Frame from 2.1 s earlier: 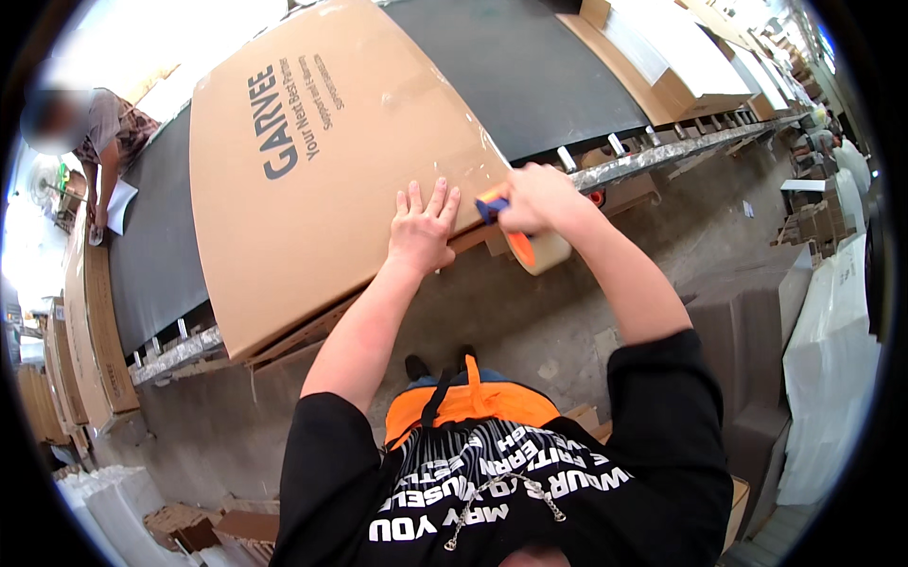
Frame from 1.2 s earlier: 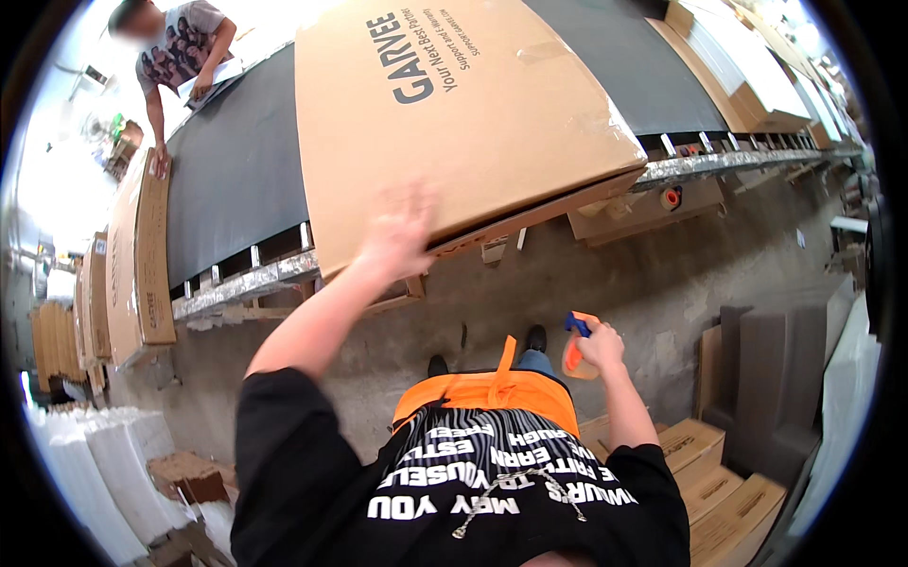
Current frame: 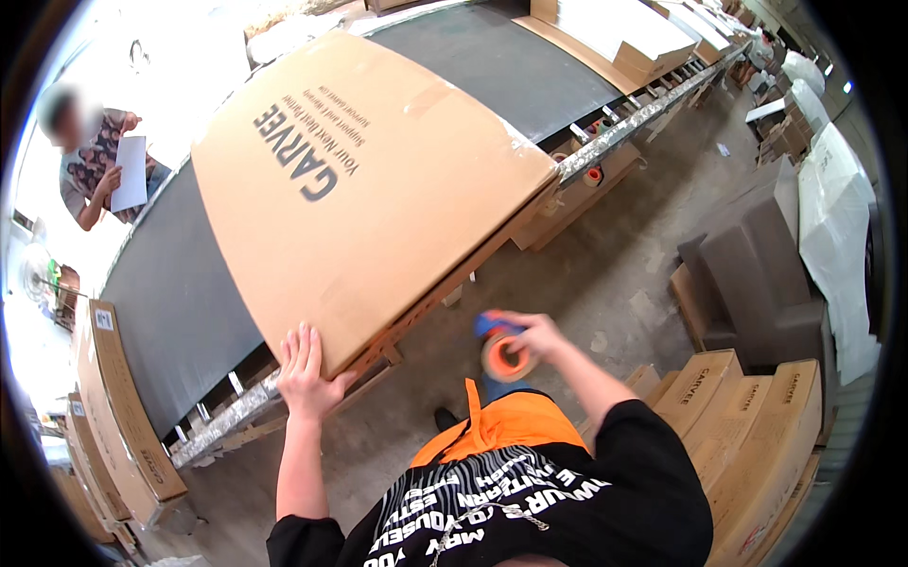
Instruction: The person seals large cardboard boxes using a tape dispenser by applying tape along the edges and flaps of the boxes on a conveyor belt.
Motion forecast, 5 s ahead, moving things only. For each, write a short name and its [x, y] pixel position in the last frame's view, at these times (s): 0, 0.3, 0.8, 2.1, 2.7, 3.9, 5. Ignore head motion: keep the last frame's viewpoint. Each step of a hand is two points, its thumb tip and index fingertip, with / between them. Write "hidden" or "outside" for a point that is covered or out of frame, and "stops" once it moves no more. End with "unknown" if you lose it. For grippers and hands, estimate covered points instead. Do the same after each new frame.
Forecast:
blue and orange tape dispenser: [504, 347] [587, 193] [530, 317] [281, 409] [363, 388] [523, 395] [489, 298]
taped GARVEE cardboard box: [369, 206] [371, 193] [388, 172] [282, 287] [284, 304] [360, 203] [399, 166]
left hand: [350, 373]/[312, 330] [332, 387]/[296, 344] [361, 341]/[335, 288] [318, 388]/[328, 387] [308, 392]/[342, 358] [415, 310]/[431, 276] [491, 237]/[474, 207]
right hand: [513, 350]/[495, 321] [599, 190]/[577, 165] [549, 305]/[529, 272] [278, 412]/[295, 388] [366, 414]/[382, 380] [530, 410]/[549, 382] [491, 292]/[464, 277]

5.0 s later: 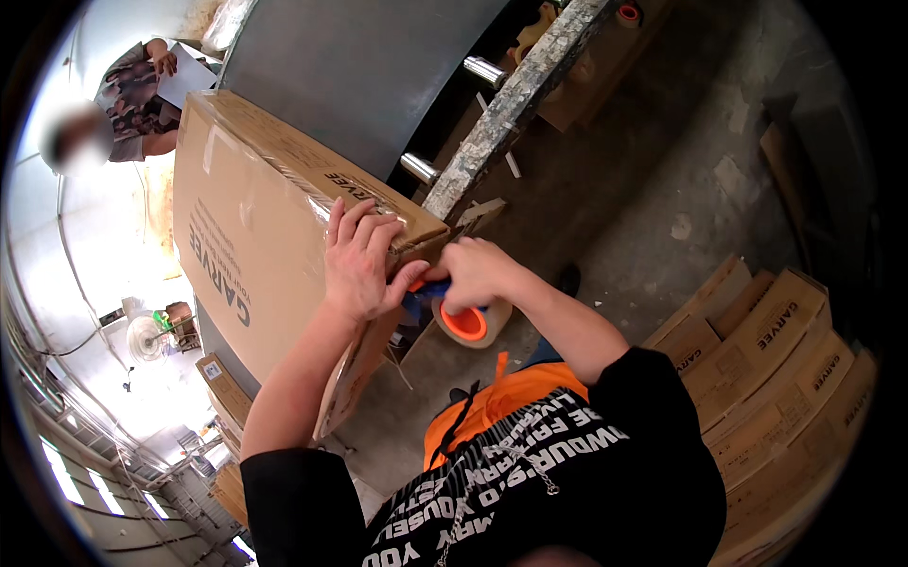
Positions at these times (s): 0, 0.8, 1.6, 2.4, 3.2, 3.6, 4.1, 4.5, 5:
blue and orange tape dispenser: [463, 309] [686, 289] [785, 193] hidden hidden hidden hidden hidden hidden
taped GARVEE cardboard box: [277, 255] [285, 243] hidden hidden [240, 236] stops
left hand: [425, 264]/[396, 225] [429, 291]/[431, 279] unknown
right hand: [456, 311]/[430, 289] [682, 302]/[692, 267] [791, 196]/[800, 195] unknown

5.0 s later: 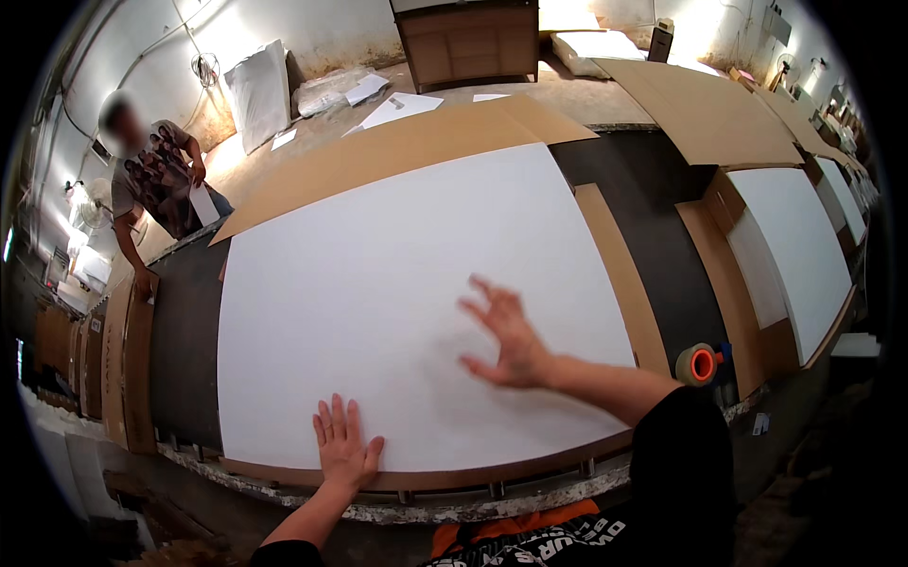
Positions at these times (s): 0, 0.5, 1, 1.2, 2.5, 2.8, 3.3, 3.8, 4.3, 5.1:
GARVEE cardboard box with white panels: [411, 312] [430, 306] [409, 312] [400, 330] [422, 393] [439, 395] [412, 408] [412, 414] [436, 410] [448, 344]
left hand: [382, 441]/[350, 405] [368, 469]/[335, 436] [368, 455]/[340, 424] [372, 449]/[345, 418] [351, 459]/[337, 412] [340, 460]/[330, 414] [358, 465]/[368, 417] [397, 459]/[421, 411] [429, 462]/[443, 405] [433, 199]/[431, 194]
right hand: [472, 351]/[471, 295] [597, 126]/[597, 137] [586, 113]/[591, 123] [599, 182]/[600, 181] [495, 452]/[502, 426] [497, 451]/[500, 435] [495, 454]/[500, 436] [486, 458]/[492, 439] [491, 470]/[494, 456] [487, 474]/[502, 472]

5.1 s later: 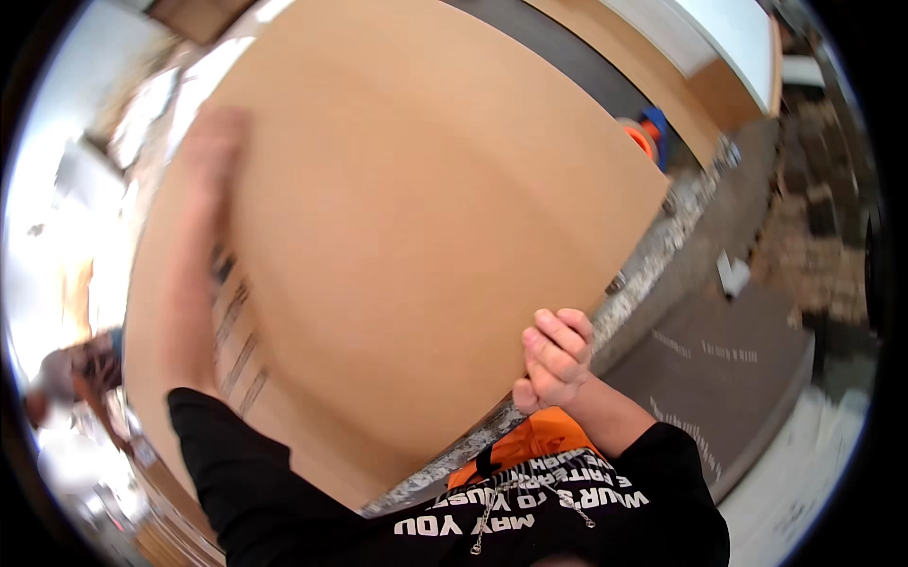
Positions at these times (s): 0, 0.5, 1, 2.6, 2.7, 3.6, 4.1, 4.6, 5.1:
blue and orange tape dispenser: [645, 139] [645, 139] [645, 139] [554, 451] [499, 524] [404, 543] [280, 526] stops
GARVEE cardboard box with white panels: [340, 269] [349, 288] [335, 320] [302, 420] [290, 418] [264, 467] [237, 480] [227, 459] [220, 438]
left hand: [224, 126]/[222, 123] [165, 113]/[179, 121] [443, 440]/[421, 386] [370, 464]/[317, 441] [336, 485]/[288, 469] [344, 485]/[307, 483] [294, 518]/[265, 516] [283, 537]/[281, 524] [286, 547]/[285, 531]
right hand: [516, 383]/[531, 362] [495, 408]/[515, 396] [597, 246]/[614, 237] [544, 414]/[536, 381] [500, 479]/[477, 452] [413, 524]/[386, 500] [276, 444]/[239, 426] [154, 370]/[143, 340] [127, 315]/[129, 291]

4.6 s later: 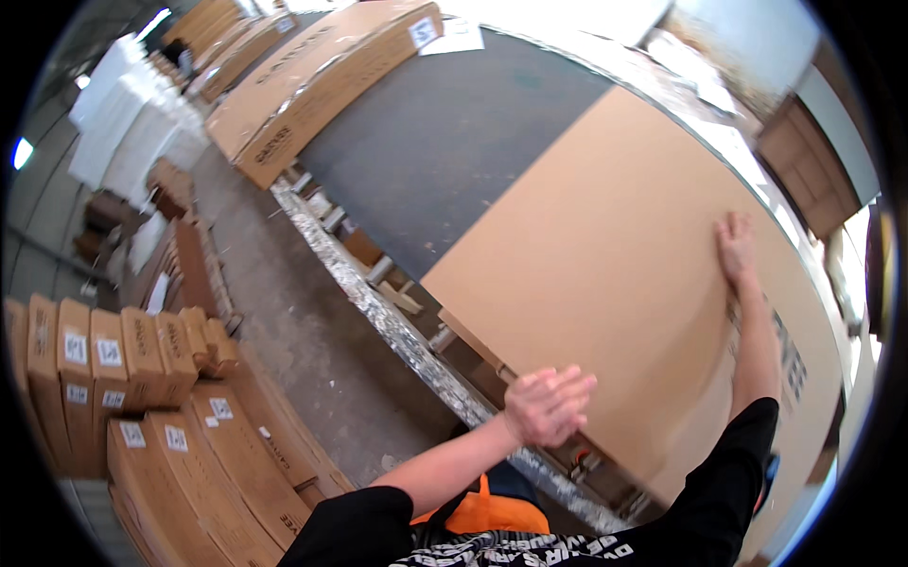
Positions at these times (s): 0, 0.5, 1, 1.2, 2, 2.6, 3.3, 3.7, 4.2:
blue and orange tape dispenser: [768, 482] [768, 482] [768, 482] [768, 482] [733, 472] [657, 443] [535, 501] [530, 351] [436, 491]
GARVEE cardboard box with white panels: [667, 326] [641, 286] [641, 323] [652, 322] [681, 379] [650, 383] [644, 363] [623, 334] [602, 342]
left hand: [582, 412]/[582, 397] [571, 420]/[572, 405] [540, 441]/[541, 434] [536, 429]/[531, 407] [525, 413]/[600, 380] [538, 414]/[603, 412] [483, 376]/[541, 342] [476, 371]/[519, 321] [472, 352]/[513, 308]
right hand: [718, 226]/[731, 216] [709, 163]/[716, 169] [669, 216]/[686, 219] [598, 398]/[646, 350] [735, 488]/[755, 471] [675, 406]/[688, 395] [533, 489]/[549, 478] [538, 327]/[570, 330] [461, 513]/[500, 457]

